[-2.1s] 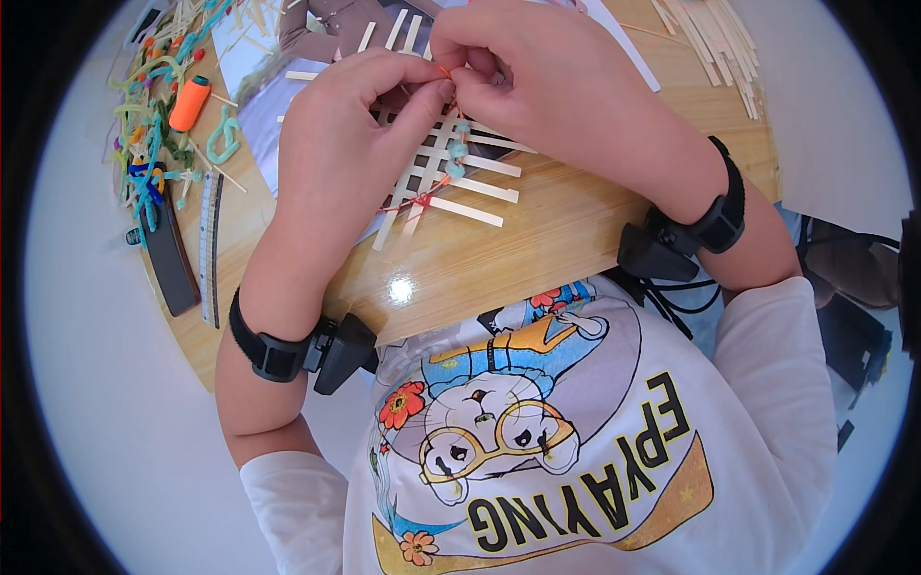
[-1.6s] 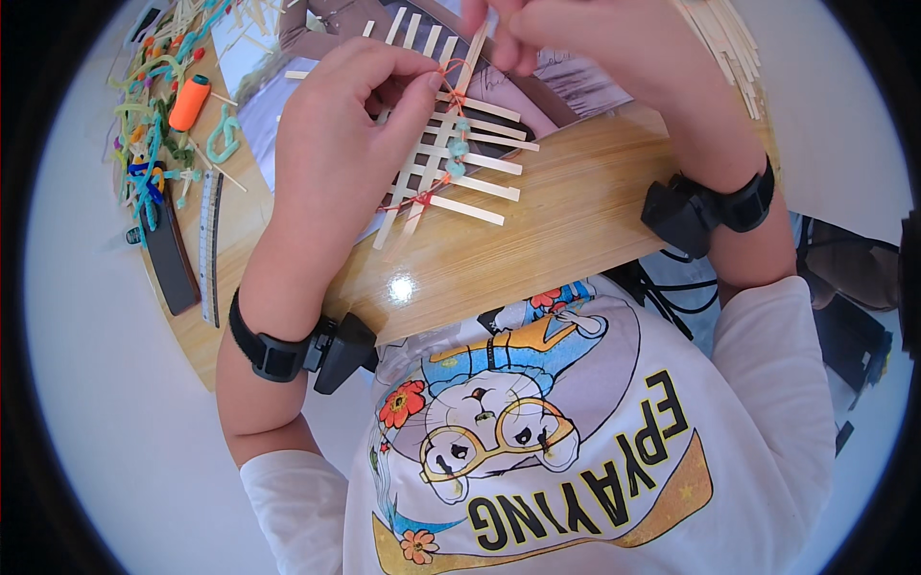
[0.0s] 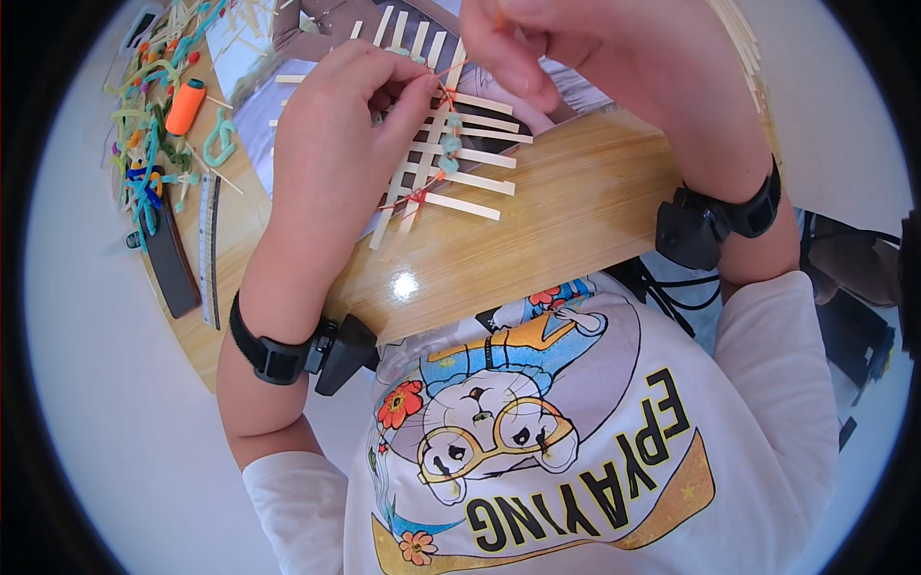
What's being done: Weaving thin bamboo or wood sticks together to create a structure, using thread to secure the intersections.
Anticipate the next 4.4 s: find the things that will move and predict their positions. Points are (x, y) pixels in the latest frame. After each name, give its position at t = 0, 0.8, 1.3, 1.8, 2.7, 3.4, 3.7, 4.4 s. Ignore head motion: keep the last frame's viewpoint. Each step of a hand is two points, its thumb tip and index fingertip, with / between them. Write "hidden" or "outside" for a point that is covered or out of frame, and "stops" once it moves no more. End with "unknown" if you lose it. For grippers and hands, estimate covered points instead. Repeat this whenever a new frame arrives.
small metal thread snips: hidden hidden outside outside (457, 75) (456, 76) (469, 50) outside
piece of orange thread: (443, 78) (360, 144) (340, 115) (336, 118) (375, 100) (378, 100) hidden hidden
left hand: (427, 88)/(417, 81) (388, 98)/(396, 90) (367, 85)/(379, 57) (372, 70)/(383, 57) (315, 62)/(363, 65) (303, 67)/(353, 65) (192, 64)/(232, 41) (246, 59)/(254, 47)
right hand: outside/(501, 5) outside outside (531, 20)/outside (478, 97)/(462, 62) (478, 89)/(466, 60) outside (487, 19)/outside

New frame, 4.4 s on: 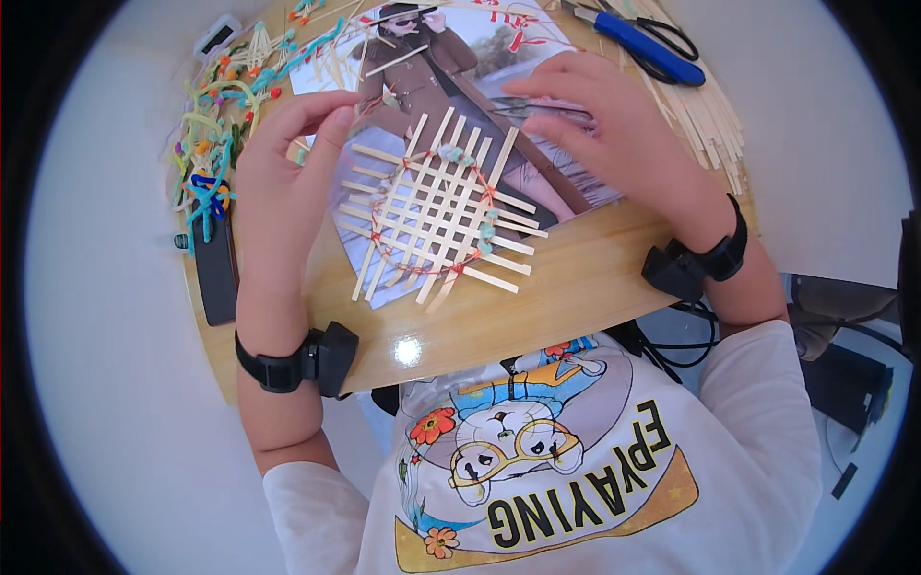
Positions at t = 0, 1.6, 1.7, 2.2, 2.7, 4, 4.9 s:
woven bamboo stick lattice: (435, 210) (435, 210) (435, 210) (435, 210) (435, 210) (429, 168) (438, 104)
left hand: (343, 117)/(347, 107) (427, 164)/(419, 153) (428, 166)/(420, 154) (432, 165)/(423, 155) (441, 168)/(431, 157) (371, 132)/(363, 118) (358, 129)/(360, 113)
right hand: (532, 127)/(518, 93) (459, 157)/(447, 145) (459, 160)/(449, 150) (471, 160)/(461, 162) (456, 176)/(454, 170) (476, 129)/(458, 120) (498, 113)/(483, 113)

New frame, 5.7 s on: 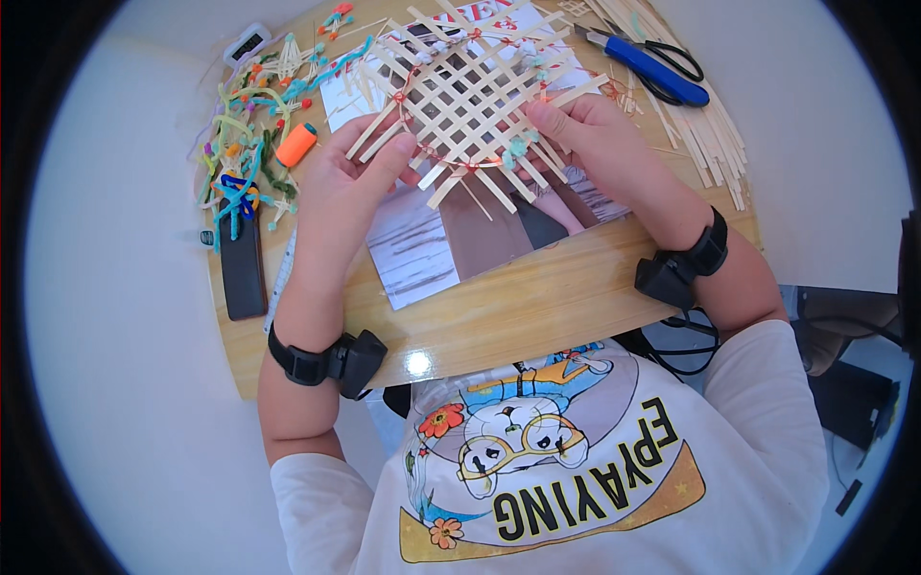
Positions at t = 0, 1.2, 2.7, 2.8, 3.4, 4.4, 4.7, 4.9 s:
woven bamboo stick lattice: (471, 103) (468, 113) (476, 91) (483, 81) (480, 85) (345, 69) (370, 69) (379, 72)
small metal thread snips: hidden hidden hidden hidden hidden (420, 114) (490, 120) (535, 128)
left hand: (409, 137)/(406, 125) (419, 140)/(425, 148) (394, 132)/(396, 129) (390, 128)/(394, 123) (354, 107)/(374, 102) (288, 102)/(322, 93) (298, 106)/(335, 93) (309, 104)/(341, 99)
right hand: (523, 103)/(508, 133) (549, 78)/(515, 87) (548, 83)/(525, 70) (552, 77)/(527, 68) (558, 74)/(525, 75) (438, 151)/(432, 137) (440, 134)/(436, 130) (531, 101)/(514, 88)

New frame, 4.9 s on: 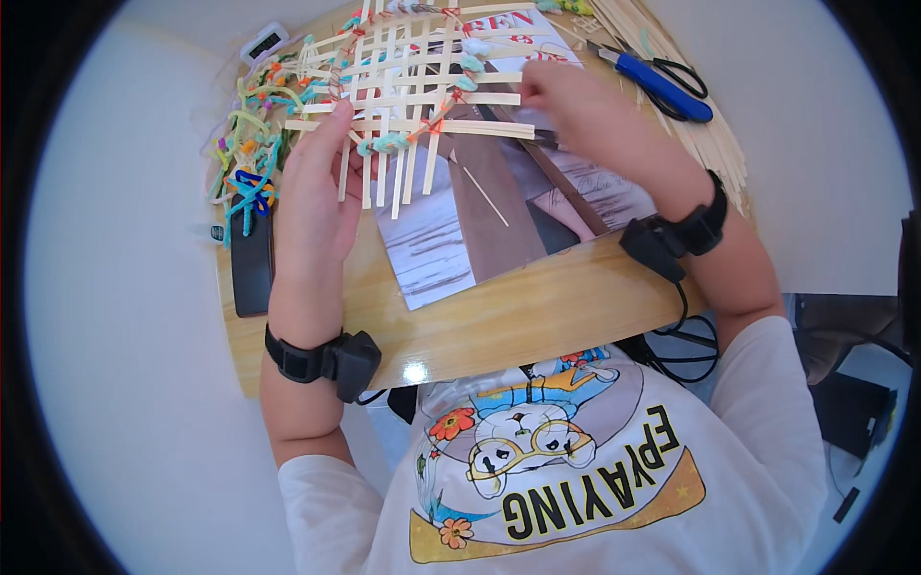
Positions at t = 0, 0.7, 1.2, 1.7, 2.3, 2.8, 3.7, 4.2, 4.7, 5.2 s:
woven bamboo stick lattice: (403, 78) (414, 79) (425, 88) (442, 105) (447, 108) (449, 111) (444, 103) (445, 105) (455, 110) (441, 100)
small metal thread snips: (547, 139) (553, 142) (596, 69) (560, 125) (544, 140) (540, 146) (560, 117) (546, 142) (547, 145) (610, 60)
left hand: (333, 104)/(364, 101) (347, 103)/(376, 113) (374, 110)/(391, 132) (393, 124)/(401, 112) (392, 126)/(403, 119) (397, 127)/(409, 125) (390, 124)/(405, 123) (387, 124)/(404, 120) (396, 128)/(411, 129) (389, 123)/(404, 128)
right hand: (544, 113)/(528, 101) (564, 157)/(567, 134) (603, 78)/(590, 86) (578, 139)/(541, 89) (568, 150)/(528, 108) (562, 159)/(528, 119) (574, 138)/(547, 88) (571, 153)/(536, 115) (573, 156)/(536, 125) (609, 89)/(598, 42)

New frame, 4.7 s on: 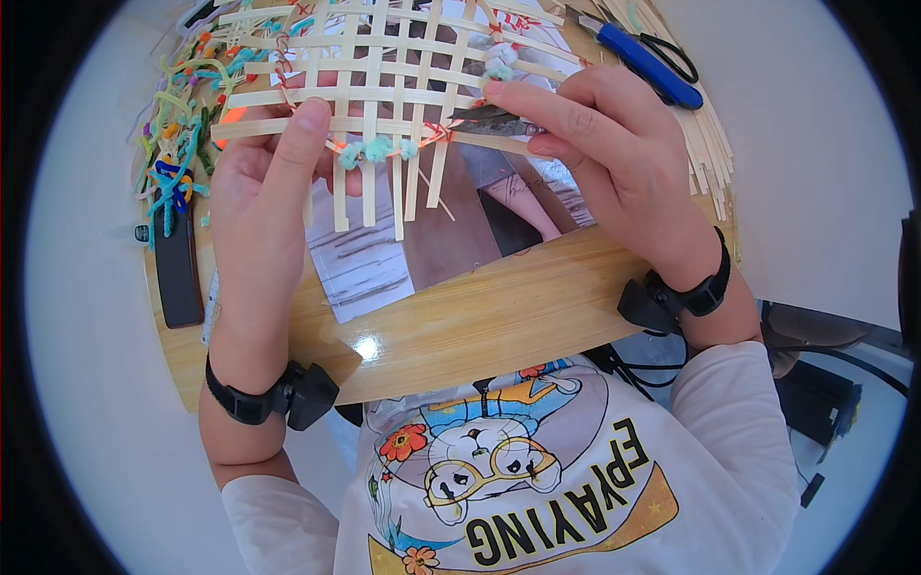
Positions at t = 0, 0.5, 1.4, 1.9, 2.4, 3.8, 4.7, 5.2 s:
woven bamboo stick lattice: (389, 75) (375, 63) (395, 100) (413, 120) (431, 91) (447, 101) (436, 77) (416, 82)
small metal thread snips: (508, 122) (601, 22) (561, 74) hidden hidden hidden hidden hidden
left hand: (309, 103)/(333, 102) (306, 96)/(329, 100) (304, 97)/(323, 90) (340, 120)/(342, 112) (311, 93)/(321, 68) (372, 118)/(363, 112) (373, 124)/(386, 126) (332, 109)/(331, 80)
right hand: (541, 137)/(495, 96) (596, 57)/outside (536, 88)/(529, 52) (552, 82)/(506, 67) (519, 94)/(486, 105) (523, 89)/(494, 87) (512, 99)/(490, 105) (532, 79)/(493, 101)

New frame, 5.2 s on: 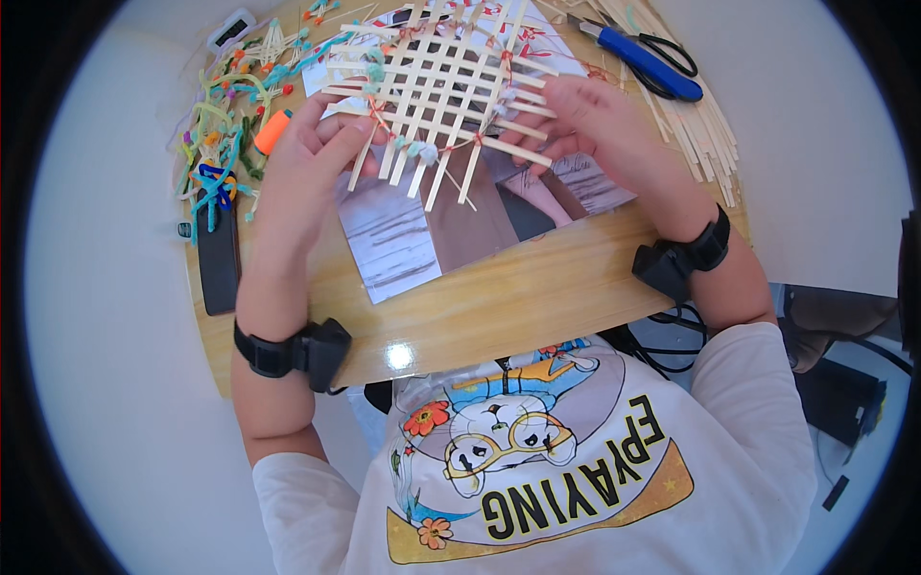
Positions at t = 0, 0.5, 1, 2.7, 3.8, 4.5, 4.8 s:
woven bamboo stick lattice: (440, 92) (447, 202) stops
orange thread spool: (273, 132) (273, 132) (279, 130) outside outside outside outside
left hand: (368, 116)/(364, 92) (364, 146)/(368, 120) (255, 141)/(241, 122) (410, 40)/outside (412, 37)/outside (364, 39)/outside (378, 31)/outside
right hand: (538, 84)/(508, 106) (539, 87)/(516, 83) (538, 93)/(517, 85) outside outside outside outside

